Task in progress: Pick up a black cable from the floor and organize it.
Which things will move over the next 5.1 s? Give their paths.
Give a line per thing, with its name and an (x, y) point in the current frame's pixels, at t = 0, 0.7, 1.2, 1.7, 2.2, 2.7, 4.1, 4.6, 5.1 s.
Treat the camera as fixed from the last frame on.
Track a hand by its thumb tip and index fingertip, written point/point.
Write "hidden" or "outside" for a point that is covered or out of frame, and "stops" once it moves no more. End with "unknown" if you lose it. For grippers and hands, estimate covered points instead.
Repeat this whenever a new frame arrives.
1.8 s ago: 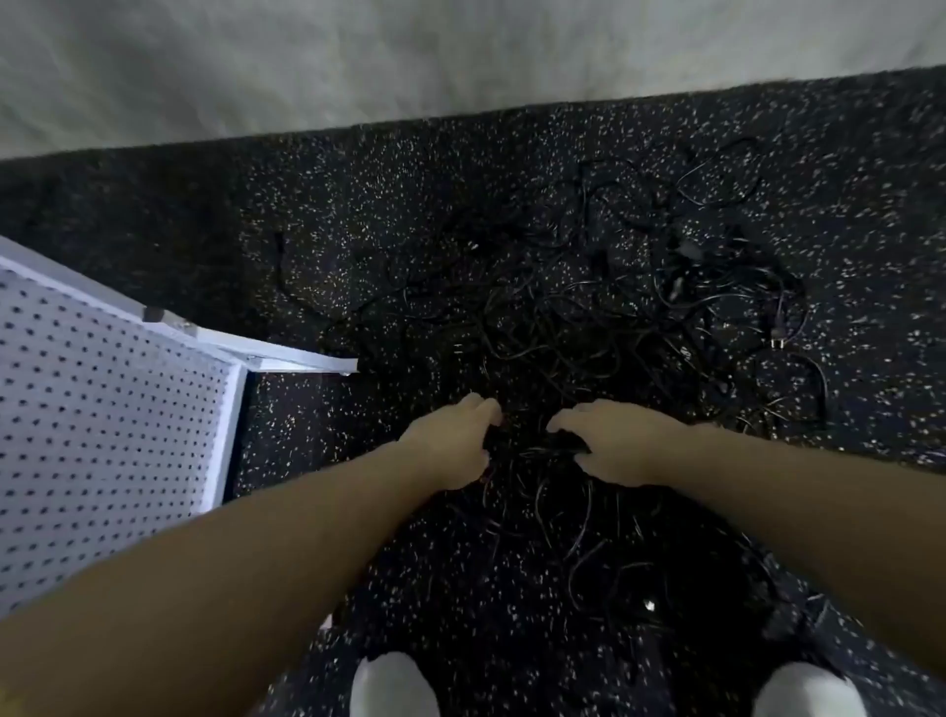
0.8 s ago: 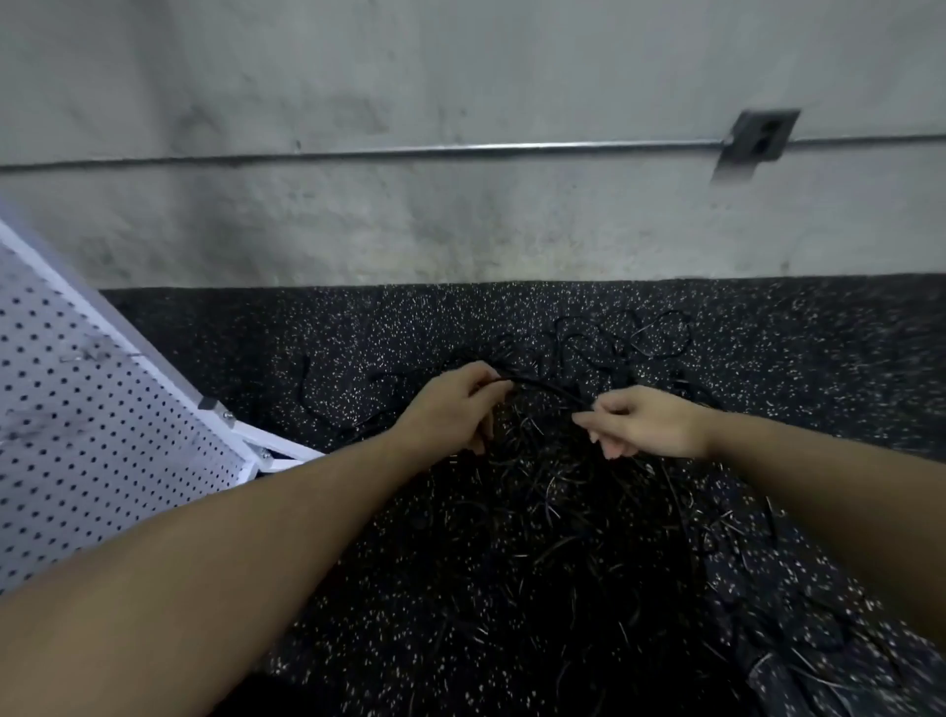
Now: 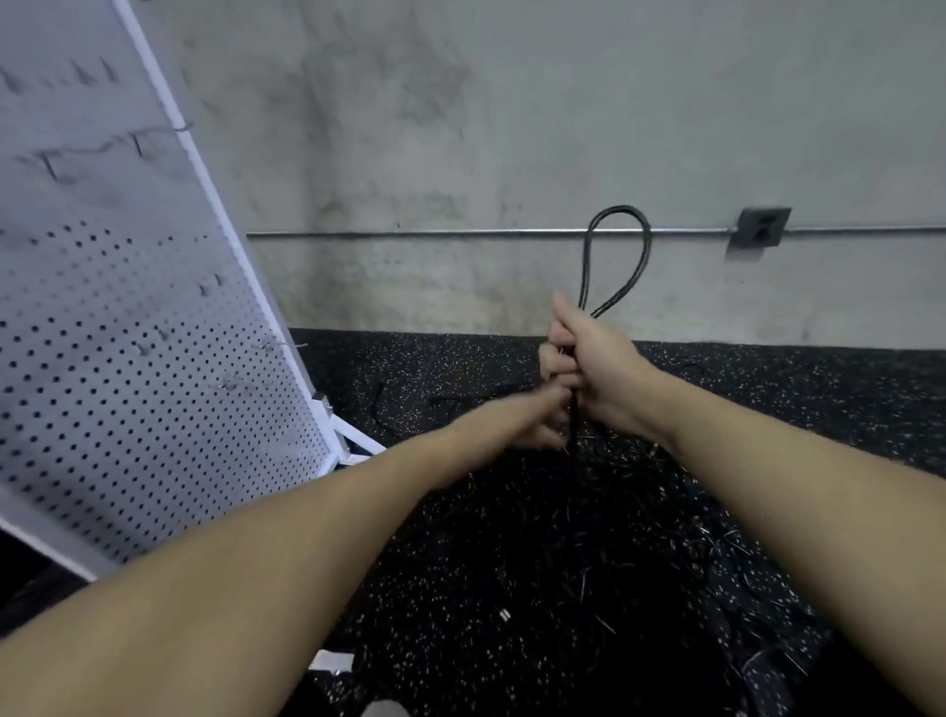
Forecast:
black power cable: (582, 303) (542, 365) (578, 336) (588, 370) (521, 429) (463, 476) (512, 425) (517, 468) (540, 421)
left hand: (568, 385)/(578, 425) (556, 345)/(579, 368) (602, 345)/(632, 389) (600, 374)/(591, 410) (475, 340)/(481, 378) (392, 492)/(360, 536) (526, 384)/(505, 443) (477, 462)/(468, 486) (468, 333)/(448, 385)
right hand: (553, 298)/(570, 344) (572, 322)/(537, 399) (579, 320)/(607, 361) (608, 358)/(577, 406) (553, 456)/(584, 480) (534, 429)/(563, 440) (522, 431)/(540, 464) (574, 446)/(588, 473) (609, 527)/(647, 555)

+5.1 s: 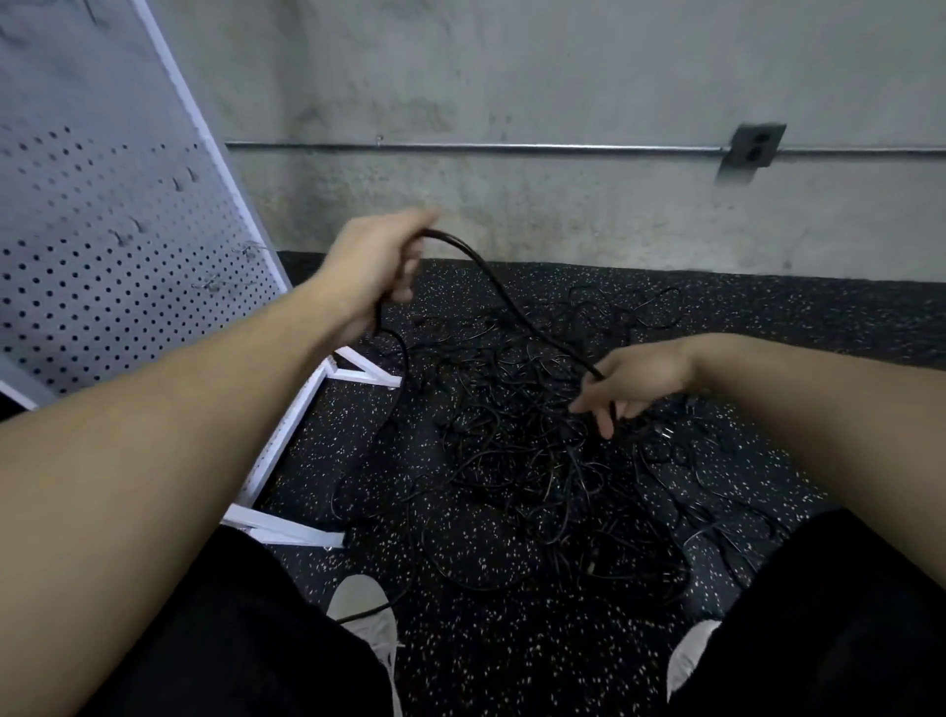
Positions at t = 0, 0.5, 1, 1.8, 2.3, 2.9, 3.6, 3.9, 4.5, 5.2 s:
black power cable: (506, 300) (494, 341) (531, 327) (525, 315) (529, 331) (503, 329) (539, 341) (527, 321) (541, 287) (505, 277)
left hand: (439, 213)/(418, 257) (529, 298)/(519, 363) (474, 287)/(450, 328) (469, 285)/(437, 331) (534, 304)/(513, 338) (467, 291)/(454, 332) (496, 296)/(440, 318) (499, 305)/(504, 336) (492, 227)/(483, 276) (440, 229)/(455, 258)
right hand: (567, 403)/(599, 426) (522, 337)/(524, 337) (583, 362)/(624, 384) (593, 347)/(626, 391) (530, 342)/(538, 340) (543, 351)/(542, 367) (603, 358)/(610, 382) (542, 321)/(539, 340) (556, 388)/(568, 407) (530, 378)/(551, 407)

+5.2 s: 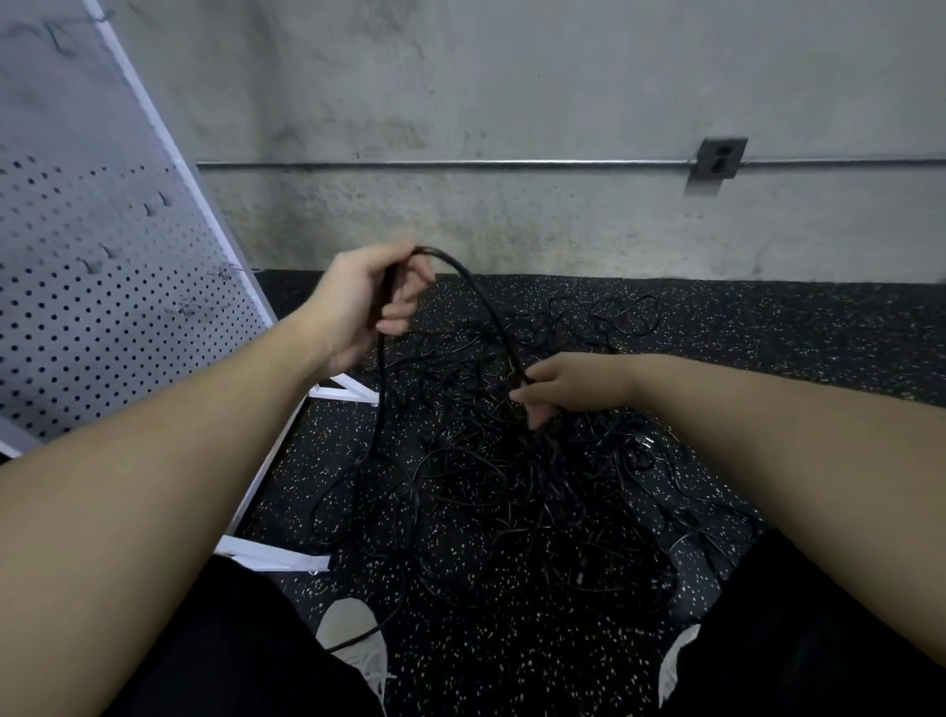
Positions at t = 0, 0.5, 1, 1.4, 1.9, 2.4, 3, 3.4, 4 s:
black power cable: (480, 296) (507, 373) (507, 337) (512, 377) (527, 381) (504, 353) (499, 349) (500, 361) (523, 326)
left hand: (414, 251)/(430, 280) (517, 338)/(518, 347) (491, 299)/(488, 311) (474, 366)/(468, 400) (494, 375)/(488, 405) (472, 323)/(499, 332) (458, 357)/(479, 350) (495, 365)/(484, 396) (482, 333)/(476, 356)
right hand: (510, 394)/(531, 421) (486, 364)/(509, 391) (534, 379)/(525, 377) (551, 326)/(532, 346) (572, 292)/(561, 302) (538, 363)/(501, 367) (505, 370)/(547, 371) (515, 362)/(523, 375) (559, 310)/(559, 335)

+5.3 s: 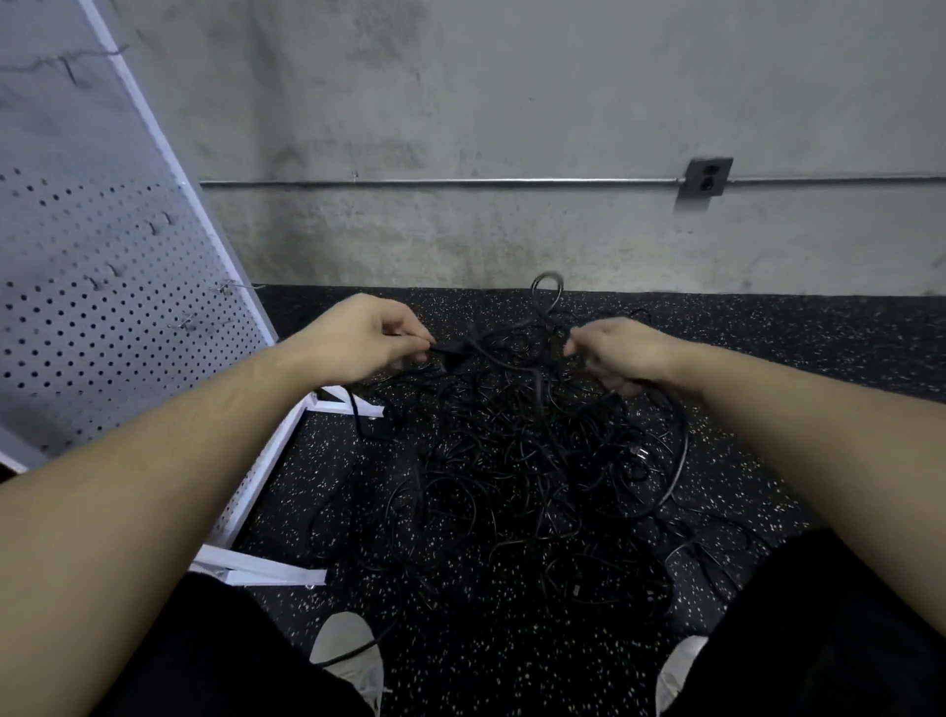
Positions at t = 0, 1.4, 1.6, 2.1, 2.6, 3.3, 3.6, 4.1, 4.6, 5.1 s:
black power cable: (466, 352) (509, 371) (505, 361) (484, 355) (512, 338) (533, 377) (527, 318) (534, 359) (528, 348) (550, 322)
left hand: (428, 345)/(430, 349) (476, 337)/(470, 348) (480, 329)/(471, 343) (436, 335)/(428, 355) (496, 330)/(496, 350) (523, 373)/(521, 382) (446, 286)/(455, 307) (542, 342)/(509, 388) (503, 308)/(506, 330) (487, 299)/(503, 321)
right hand: (576, 331)/(564, 358) (577, 383)/(569, 386) (494, 383)/(483, 414) (528, 361)/(529, 369) (514, 356)/(514, 342) (516, 398)/(549, 401) (566, 409)/(603, 430) (524, 389)/(533, 379) (537, 364)/(560, 368) (579, 380)/(582, 398)

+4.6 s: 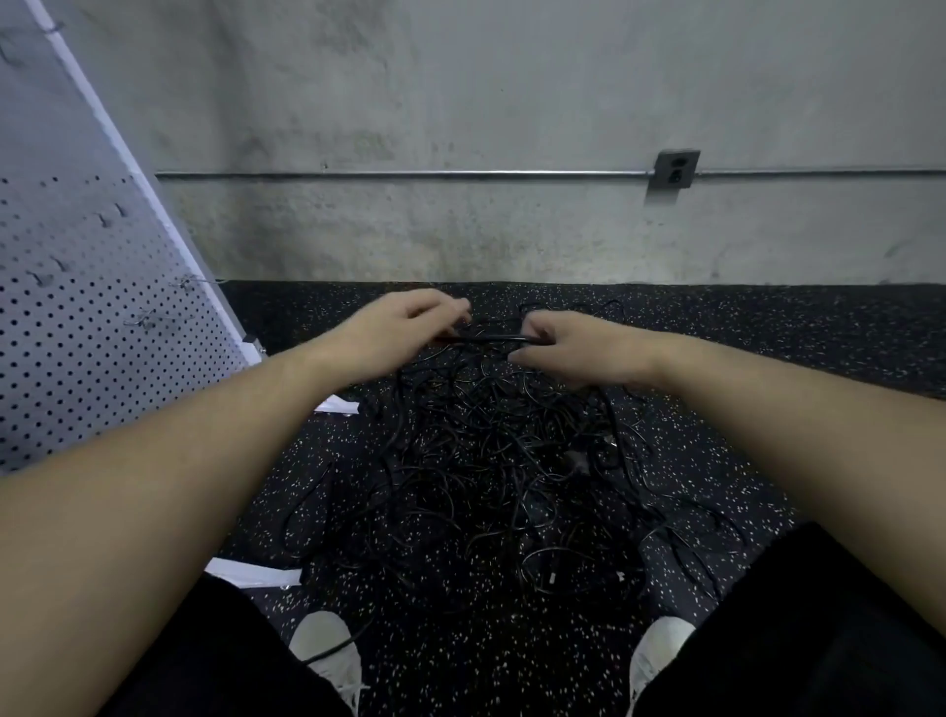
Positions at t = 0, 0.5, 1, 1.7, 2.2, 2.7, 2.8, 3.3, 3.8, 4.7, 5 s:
black power cable: (495, 339) (518, 313) (503, 300) (490, 278) (517, 295) (479, 270) (467, 257) (358, 275) (435, 297) (490, 277) (503, 270)
left hand: (468, 299)/(474, 321) (453, 290)/(470, 312) (463, 289)/(468, 319) (478, 298)/(498, 317) (508, 309)/(528, 344) (487, 282)/(500, 299) (473, 259)/(488, 272) (363, 262)/(383, 260) (503, 288)/(460, 319) (479, 294)/(488, 318) (494, 298)/(501, 319)
right hand: (505, 354)/(528, 359) (548, 371)/(551, 388) (512, 329)/(519, 343) (496, 249)/(490, 282) (527, 223)/(510, 264) (526, 268)/(465, 310) (491, 350)/(452, 363) (491, 396)/(540, 417) (494, 292)/(498, 326) (530, 242)/(521, 276) (552, 214)/(561, 243)

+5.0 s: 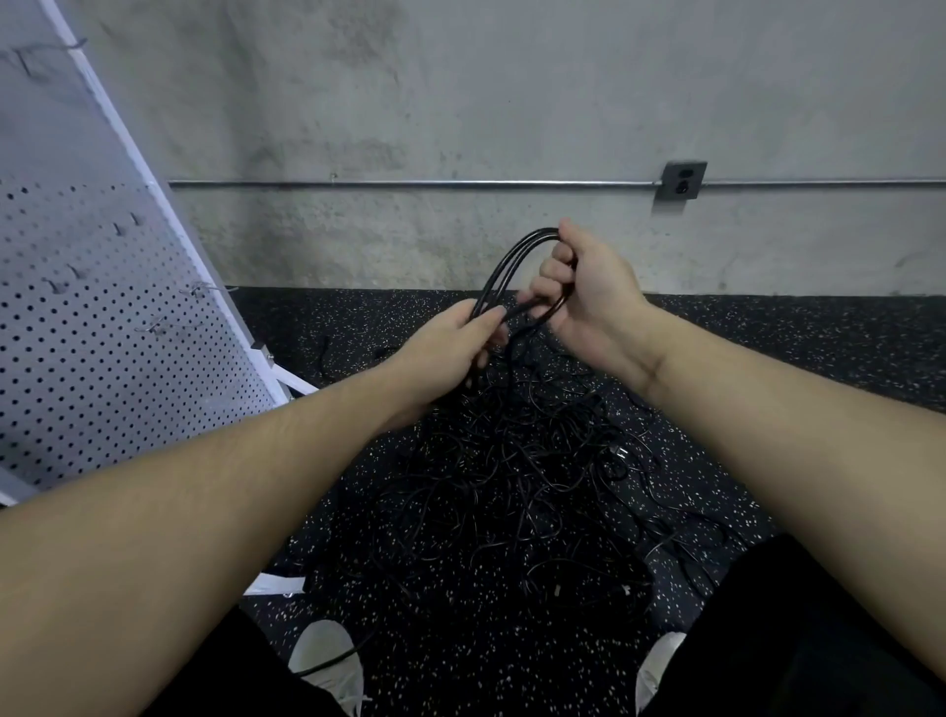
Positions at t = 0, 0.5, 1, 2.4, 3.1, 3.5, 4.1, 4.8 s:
black power cable: (510, 281) (523, 295) (467, 280) (497, 330) (514, 308) (523, 309) (451, 266) (427, 293)
left hand: (502, 309)/(508, 330) (538, 351)/(566, 328) (486, 282)/(505, 270) (497, 363)/(486, 364) (498, 312)/(513, 332) (544, 345)/(550, 356) (473, 269)/(490, 271) (447, 292)/(447, 317)
right hand: (559, 227)/(569, 255) (575, 216)/(590, 248) (509, 352)/(480, 373) (519, 274)/(508, 290) (537, 240)/(540, 274) (549, 221)/(576, 257) (501, 373)/(477, 385) (494, 370)/(493, 374)

